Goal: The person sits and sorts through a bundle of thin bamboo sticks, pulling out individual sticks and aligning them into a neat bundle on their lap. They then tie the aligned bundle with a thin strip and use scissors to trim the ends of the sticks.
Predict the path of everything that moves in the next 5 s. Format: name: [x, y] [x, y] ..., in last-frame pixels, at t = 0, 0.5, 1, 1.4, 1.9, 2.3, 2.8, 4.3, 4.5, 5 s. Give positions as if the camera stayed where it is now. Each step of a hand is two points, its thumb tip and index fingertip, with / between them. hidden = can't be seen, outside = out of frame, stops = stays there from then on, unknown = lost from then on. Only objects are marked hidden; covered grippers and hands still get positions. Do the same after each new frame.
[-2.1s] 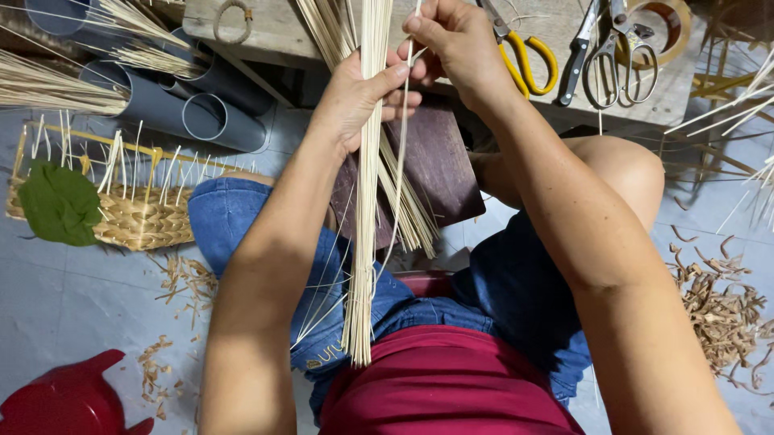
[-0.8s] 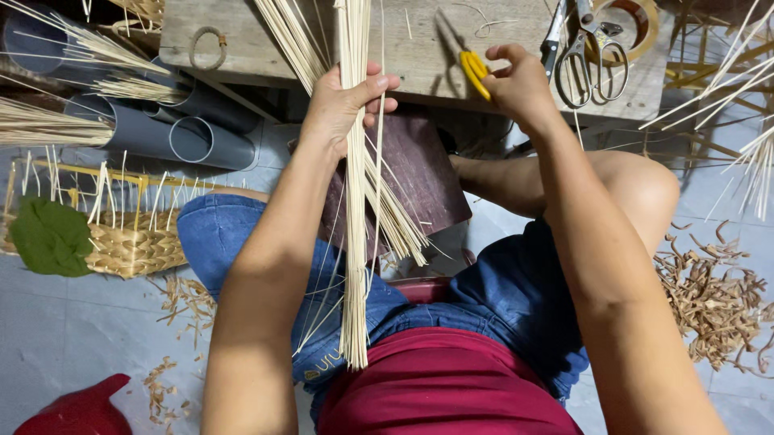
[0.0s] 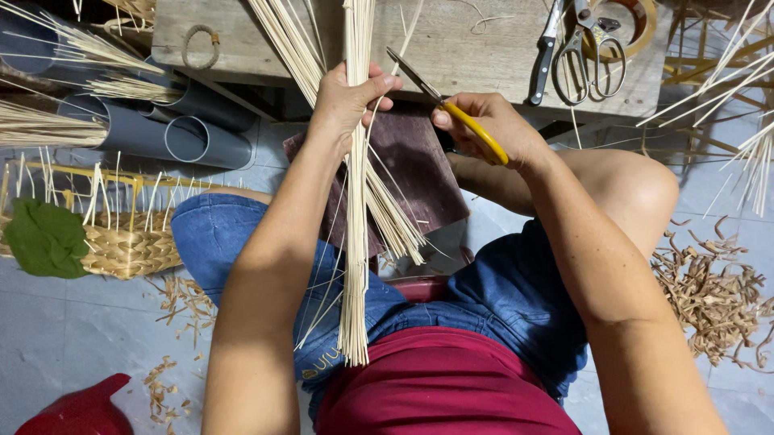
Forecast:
bundle of thin bamboo sticks: [357, 133] [361, 132] [369, 132] [340, 128] [367, 125] [368, 131] [358, 130] [354, 130] [352, 129] [364, 145]
yellow-handled scissors: [450, 109] [492, 50] [501, 44] stops
thin tying strip: [377, 106] [379, 130] [394, 139] [475, 61] [407, 73] [395, 95] [370, 108] [363, 117] [360, 114] [385, 116]
left hand: [390, 77]/[378, 70] [392, 70]/[379, 59] [401, 67]/[392, 58] [363, 50]/[363, 49] [380, 150]/[356, 134] [378, 155]/[353, 104] [383, 128]/[375, 76] [365, 126]/[361, 95] [367, 127]/[361, 86] [374, 148]/[376, 128]
right hand: [437, 116]/[443, 128] [503, 64]/[508, 33] [411, 133]/[409, 140] [475, 47]/[468, 54] [424, 68]/[413, 60] [415, 96]/[387, 80] [421, 110]/[407, 108] [388, 112]/[381, 96] [383, 117]/[375, 97] [390, 123]/[387, 108]

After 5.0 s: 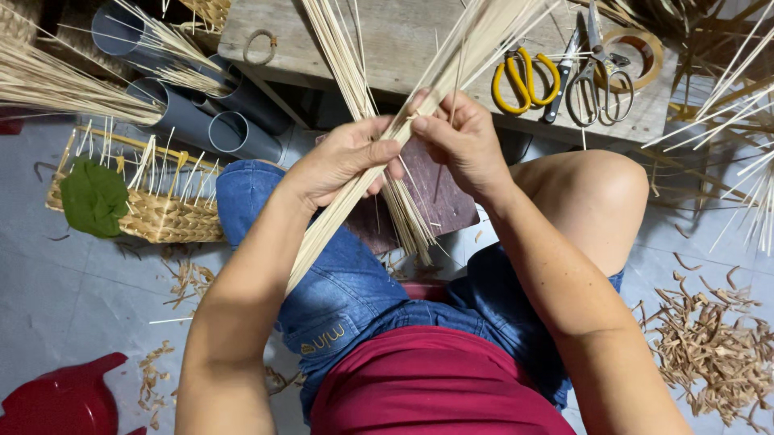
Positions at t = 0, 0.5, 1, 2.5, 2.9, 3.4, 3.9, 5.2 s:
bundle of thin bamboo sticks: [389, 143] [381, 162] [316, 153] [401, 107] [376, 118] [389, 106] [393, 81] [410, 114]
thin tying strip: [411, 117] [469, 100] hidden [465, 91] [464, 100] [454, 65] [431, 57] [426, 95]
left hand: [398, 145]/[401, 132] [391, 165]/[399, 151] [328, 163]/[332, 160] [440, 102]/[458, 71] [412, 111]/[455, 84] [423, 91]/[445, 67] [401, 73]/[420, 41] [424, 115]/[410, 49]
right hand: [415, 123]/[414, 111] [473, 77]/[480, 76] [642, 46]/[644, 63] [480, 92]/[487, 82] [467, 66]/[466, 62] [476, 37]/[475, 27] [449, 81]/[454, 60] [443, 94]/[440, 108]

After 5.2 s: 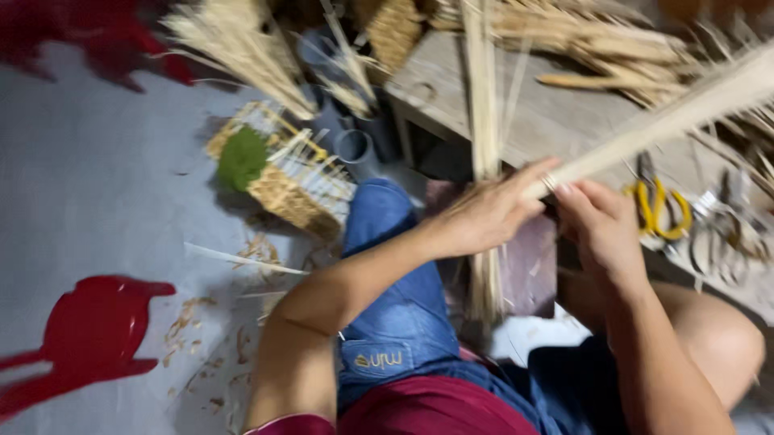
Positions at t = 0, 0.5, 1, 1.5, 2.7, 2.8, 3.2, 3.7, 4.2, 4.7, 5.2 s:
bundle of thin bamboo sticks: [526, 193] [510, 193] [503, 206] [514, 205] [489, 192] [490, 193] [486, 191] [491, 195] [485, 200] [497, 196] [491, 206]
thin tying strip: [548, 184] [537, 193] [546, 199] [554, 204] [525, 196] [526, 196] [511, 194] [518, 192] [499, 203] [514, 193] [497, 201]
left hand: [543, 200]/[556, 143] [551, 189]/[543, 178] [554, 200]/[549, 179] [554, 199]/[551, 191] [525, 188]/[527, 178] [526, 187]/[527, 180] [525, 173]/[521, 177] [531, 175]/[524, 183] [529, 176]/[521, 179] [518, 196]/[530, 183] [508, 206]/[517, 187]
right hand: [562, 187]/[553, 198] [544, 194]/[535, 200] [552, 209]/[551, 209] [573, 205]/[567, 220] [537, 211]/[535, 216] [536, 207]/[538, 210] [516, 210]/[524, 215] [539, 184]/[531, 195] [500, 218]/[494, 220] [534, 192]/[522, 206] [506, 199]/[491, 212]

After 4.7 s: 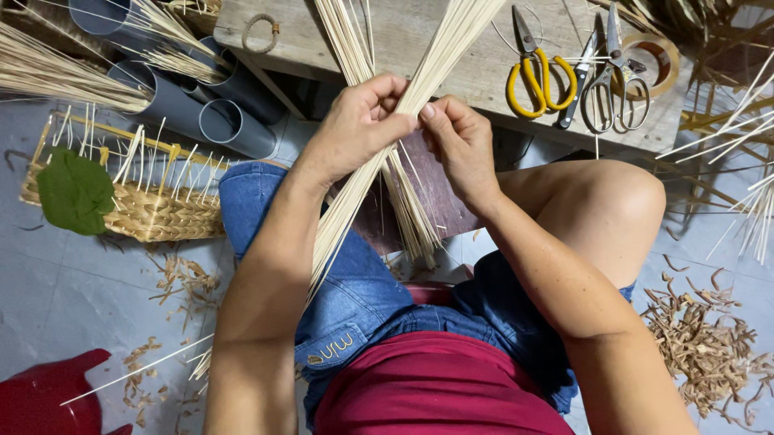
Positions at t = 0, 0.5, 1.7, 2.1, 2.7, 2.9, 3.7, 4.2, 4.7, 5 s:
bundle of thin bamboo sticks: [393, 127] [392, 140] [461, 111] [493, 117] [422, 107] [411, 109] [406, 104] [375, 95] [336, 79] [358, 84]
thin tying strip: [409, 117] [396, 133] hidden hidden hidden hidden hidden hidden hidden hidden
left hand: [413, 121]/[421, 101] [406, 135]/[408, 111] [422, 132]/[434, 127] [485, 144]/[486, 135] [432, 97]/[436, 74] [427, 95]/[429, 75] [422, 76]/[433, 56] [359, 32]/[370, 43] [289, 10]/[291, 28] [321, 17]/[331, 32]
right hand: [429, 109]/[423, 127] [405, 126]/[396, 145] [538, 35]/[529, 51] [514, 38]/[494, 49] [455, 135]/[452, 131] [455, 140]/[452, 140] [444, 136]/[449, 133] [448, 165]/[447, 176] [617, 146]/[614, 140] [591, 171]/[589, 153]

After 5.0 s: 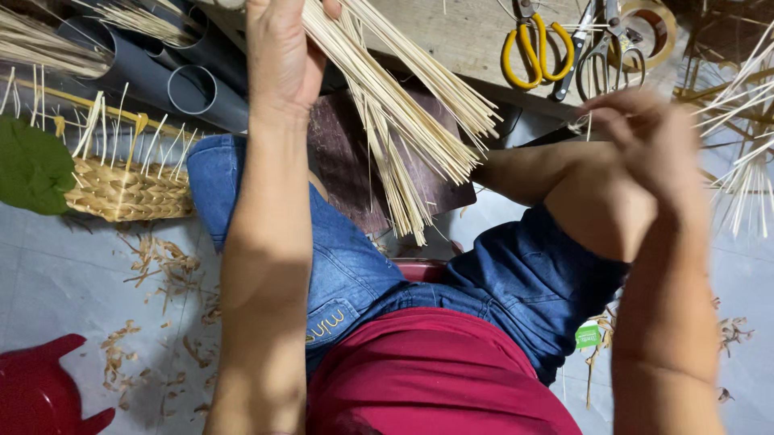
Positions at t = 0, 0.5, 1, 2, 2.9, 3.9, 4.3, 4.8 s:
bundle of thin bamboo sticks: [345, 48] [329, 45] [321, 44] [355, 36] [362, 51] [428, 49] outside [326, 38]
single bamboo stick: hidden hidden hidden hidden hidden hidden [318, 0] outside
left hand: outside outside outside [376, 26]/[389, 25] [382, 55]/[392, 57] [454, 78]/[456, 67] [388, 18]/outside [309, 13]/outside
right hand: [582, 146]/[580, 128] [430, 172]/[419, 164] [439, 179]/[429, 186] [563, 135]/[564, 111] [432, 132]/[425, 116] outside [454, 18]/outside [471, 71]/[455, 53]

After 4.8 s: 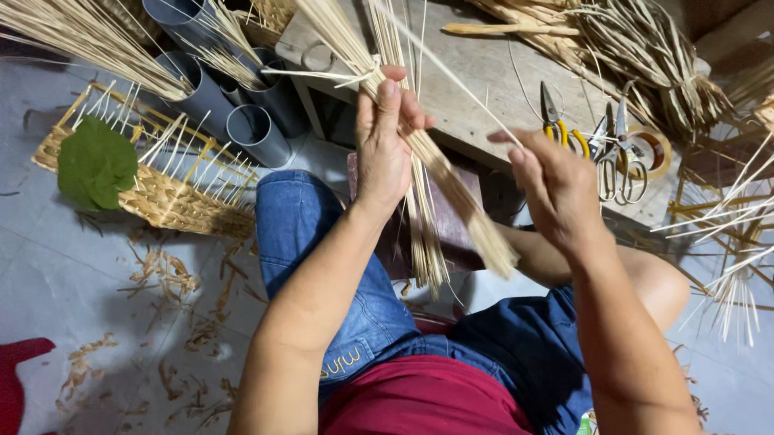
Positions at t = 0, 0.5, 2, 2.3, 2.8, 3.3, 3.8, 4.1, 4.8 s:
bundle of thin bamboo sticks: [393, 106] [401, 108] [394, 105] [403, 105] [403, 105] [405, 105] [410, 107] [412, 107] [416, 118]
thin tying strip: [369, 73] [380, 76] [372, 72] [385, 71] [386, 74] [388, 75] [395, 78] [398, 78] [408, 89]
single bamboo stick: [453, 79] [451, 168] [435, 170] [437, 165] [442, 167] [440, 161] [436, 147] [437, 142] [437, 129]
left hand: [386, 86]/[408, 75] [375, 87]/[414, 65] [380, 89]/[402, 57] [392, 92]/[408, 60] [392, 92]/[410, 58] [396, 95]/[410, 60] [393, 96]/[413, 59] [402, 98]/[417, 58] [418, 106]/[432, 73]
right hand: [511, 153]/[499, 137] [495, 240]/[486, 228] [472, 232]/[454, 216] [464, 222]/[447, 210] [469, 223]/[452, 212] [463, 206]/[448, 187] [457, 184]/[441, 175] [457, 180]/[441, 170] [451, 148]/[438, 155]

